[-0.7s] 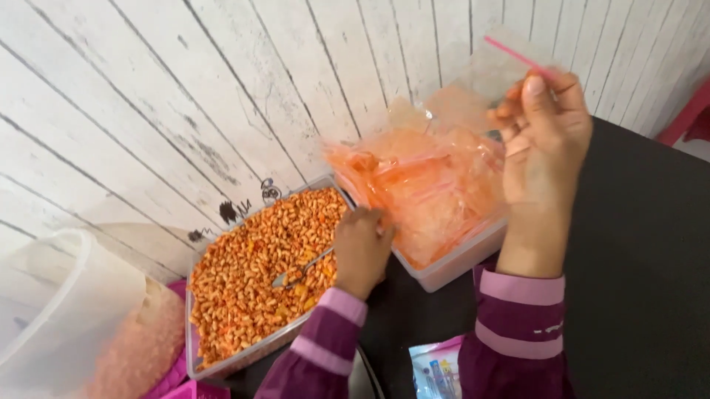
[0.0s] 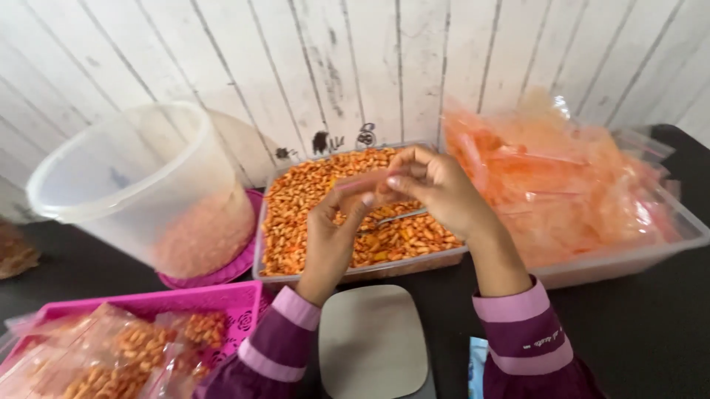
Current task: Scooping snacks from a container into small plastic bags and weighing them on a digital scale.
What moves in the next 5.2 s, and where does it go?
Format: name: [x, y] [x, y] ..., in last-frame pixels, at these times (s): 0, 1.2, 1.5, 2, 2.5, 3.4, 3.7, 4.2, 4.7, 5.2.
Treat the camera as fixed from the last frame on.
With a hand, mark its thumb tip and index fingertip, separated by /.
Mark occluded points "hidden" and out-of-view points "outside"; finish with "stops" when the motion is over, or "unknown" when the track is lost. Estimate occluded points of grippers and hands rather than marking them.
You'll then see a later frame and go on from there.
small clear zip bag with red seal: [371, 188] [349, 223] [348, 235] [346, 239] [320, 214] [314, 213] [319, 215] [329, 223] [335, 225] [334, 226]
metal spoon: [396, 217] hidden hidden hidden [396, 221] [381, 209] [391, 213] [388, 194] [345, 215] [355, 199]
left hand: [376, 191]/[378, 177] [376, 236]/[367, 214] [373, 253]/[375, 208] [368, 260]/[377, 207] [353, 220]/[331, 191] [336, 219]/[314, 195] [335, 225]/[318, 200] [346, 225]/[327, 202] [358, 232]/[341, 212] [353, 234]/[344, 206]
right hand: [389, 179]/[389, 167] [364, 215]/[360, 220] [366, 236]/[337, 225] [368, 238]/[337, 223] [428, 211]/[427, 212] [393, 182]/[387, 180] [398, 190]/[395, 183] [415, 167]/[414, 156] [337, 207]/[331, 190] [362, 188]/[357, 171]

